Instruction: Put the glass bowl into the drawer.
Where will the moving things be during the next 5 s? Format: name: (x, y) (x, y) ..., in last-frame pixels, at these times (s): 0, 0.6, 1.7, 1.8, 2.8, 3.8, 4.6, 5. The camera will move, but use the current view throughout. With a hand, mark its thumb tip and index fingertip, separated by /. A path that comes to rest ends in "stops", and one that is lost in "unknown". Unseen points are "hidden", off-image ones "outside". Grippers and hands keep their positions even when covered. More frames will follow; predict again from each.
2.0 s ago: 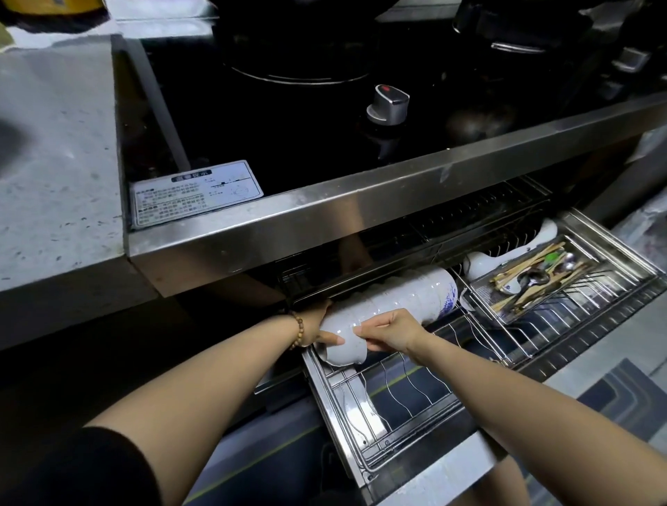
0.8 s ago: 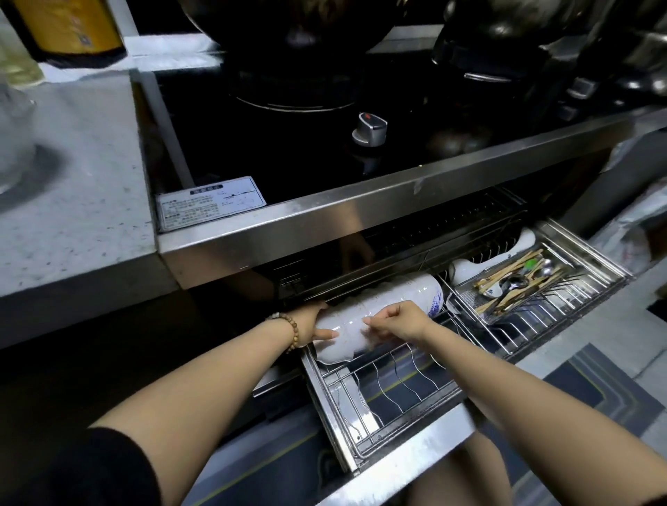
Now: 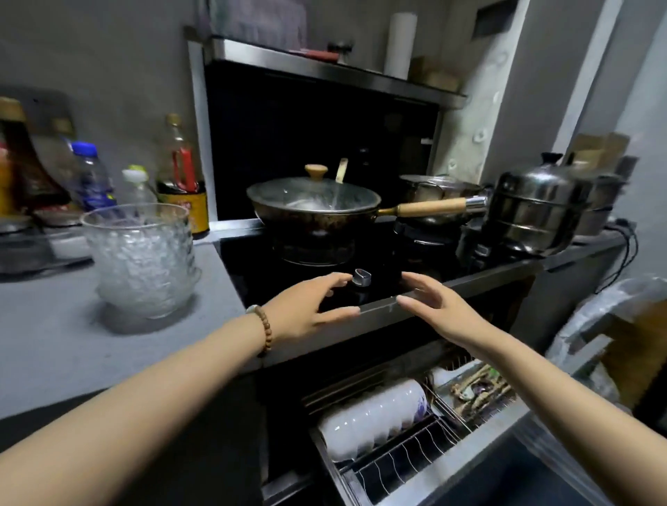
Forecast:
patterned glass bowl: (138, 232) (138, 232) (161, 191) (184, 199) (385, 409) (364, 480) (363, 482) (361, 474)
left hand: (358, 310)/(354, 274) (142, 239)/(136, 198) (138, 186)/(122, 198) (165, 182)/(147, 200) (381, 371)/(375, 388) (344, 467)/(336, 431) (344, 468)/(336, 437) (346, 441)/(341, 419)
right hand: (395, 299)/(396, 272) (216, 237)/(226, 201) (173, 201)/(180, 178) (191, 201)/(201, 188) (387, 396)/(372, 382) (358, 460)/(354, 463) (357, 465)/(359, 462) (370, 421)/(367, 398)

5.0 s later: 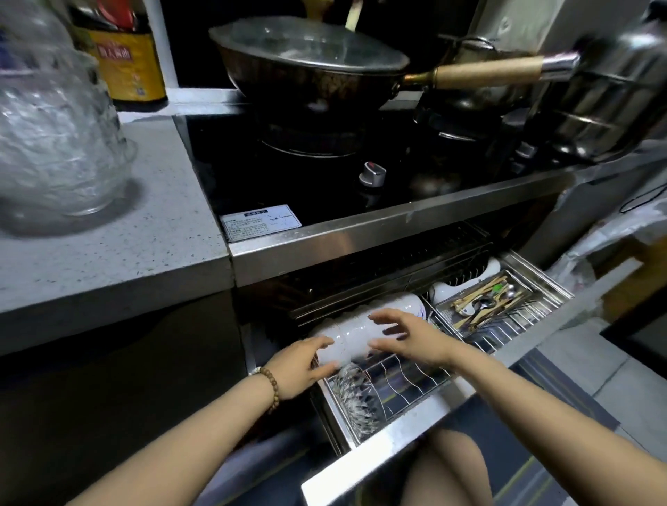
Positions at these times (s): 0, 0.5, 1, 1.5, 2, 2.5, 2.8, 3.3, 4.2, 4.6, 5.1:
patterned glass bowl: (42, 102) (42, 102) (42, 102) (42, 102) (31, 87) (85, 40) (279, 148) (414, 299) (400, 360) (385, 373) (377, 384)
left hand: (340, 363)/(335, 338) (348, 218)/(352, 171) outside/(4, 10) outside outside outside (222, 53)/(217, 116) (409, 245)/(407, 257) (368, 382)/(342, 326) (371, 383)/(336, 326) (370, 384)/(336, 326)
right hand: (369, 345)/(366, 319) (389, 214)/(387, 151) (128, 100)/(129, 27) outside/(4, 48) (0, 94)/(26, 96) outside (276, 101)/(271, 115) (424, 276)/(406, 275) (395, 335)/(393, 344) (379, 347)/(374, 353) (369, 363)/(366, 368)

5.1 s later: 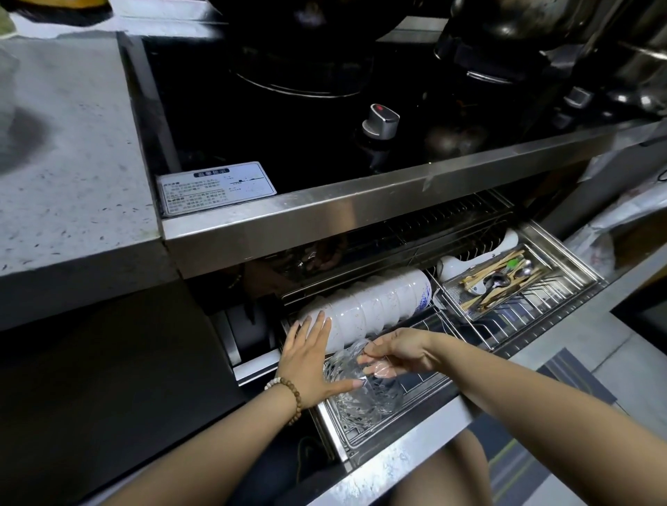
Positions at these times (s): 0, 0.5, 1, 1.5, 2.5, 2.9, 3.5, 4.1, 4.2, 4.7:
patterned glass bowl: outside outside outside outside outside outside outside (481, 235) (474, 260) (443, 315)
left hand: (364, 380)/(329, 309) (364, 380)/(329, 310) (363, 347)/(342, 301) (425, 241)/(411, 129) outside outside unknown
right hand: (365, 352)/(360, 359) (367, 361)/(369, 361) (413, 316)/(413, 299) (466, 214)/(474, 141) outside outside unknown

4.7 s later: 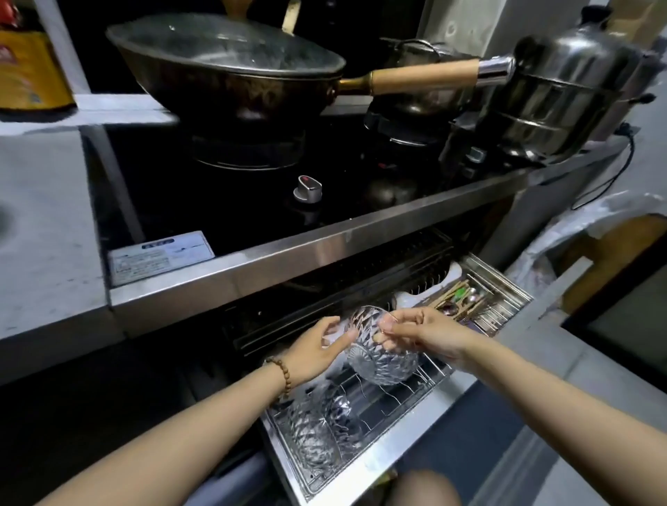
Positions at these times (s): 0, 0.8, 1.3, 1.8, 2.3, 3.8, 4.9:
patterned glass bowl: (380, 347) (359, 394) (351, 401) stops
patterned glass bowl: outside outside outside outside outside outside (0, 139)
left hand: (356, 332)/(341, 317) (342, 400)/(317, 344) (343, 403)/(317, 344) (343, 403)/(315, 343) (335, 380)/(314, 335) outside outside
right hand: (381, 328)/(374, 331) (351, 369)/(347, 375) (345, 376)/(343, 381) (348, 390)/(347, 391) (358, 355)/(362, 349) outside outside

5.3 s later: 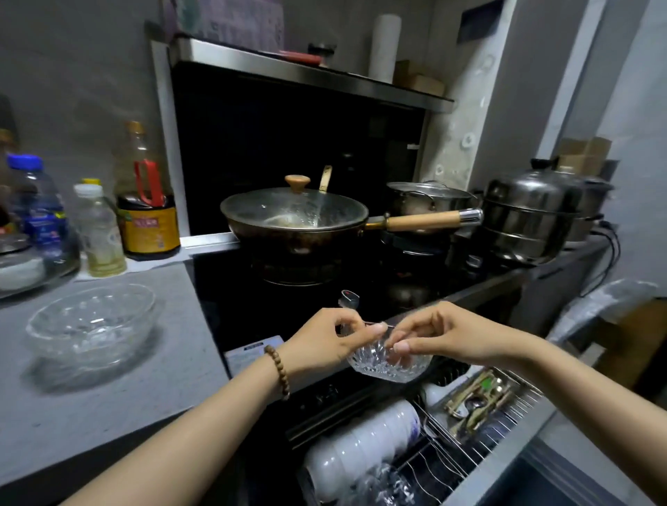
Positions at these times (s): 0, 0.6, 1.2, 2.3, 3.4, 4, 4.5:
patterned glass bowl: (389, 354) (428, 406) (427, 450) (412, 486) (419, 479) stops
left hand: (387, 326)/(365, 348) (418, 383)/(402, 369) (404, 485)/(374, 432) (403, 491)/(372, 434) (408, 403)/(403, 371) (220, 299)/(215, 252) (86, 334)/(83, 298)
right hand: (394, 346)/(380, 345) (430, 392)/(425, 396) (420, 429)/(418, 437) (408, 471)/(407, 473) (428, 393)/(423, 362) (273, 312)/(273, 272) (125, 329)/(132, 289)

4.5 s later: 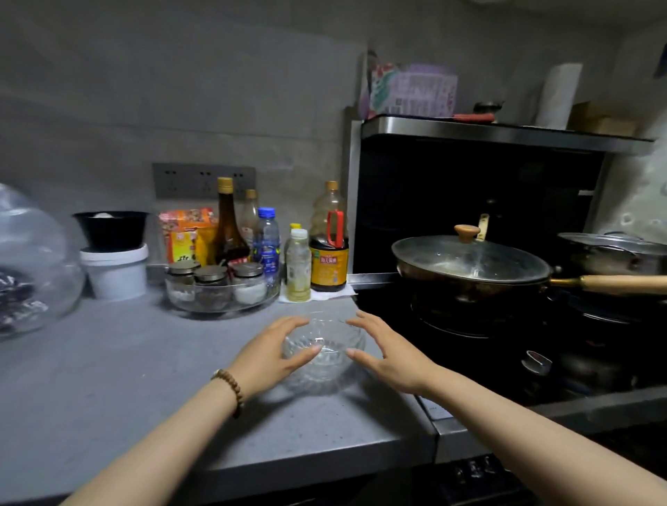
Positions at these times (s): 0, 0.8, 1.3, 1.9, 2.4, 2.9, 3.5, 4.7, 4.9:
patterned glass bowl: (324, 343) (322, 343) (448, 336) outside outside outside outside outside outside
left hand: (321, 348)/(312, 318) (329, 351)/(321, 354) (439, 318)/(433, 333) outside/(640, 396) outside/(610, 492) outside outside outside/(635, 478) outside/(649, 415)
right hand: (345, 350)/(344, 316) (332, 354)/(340, 354) (450, 336)/(455, 340) outside outside outside outside outside outside

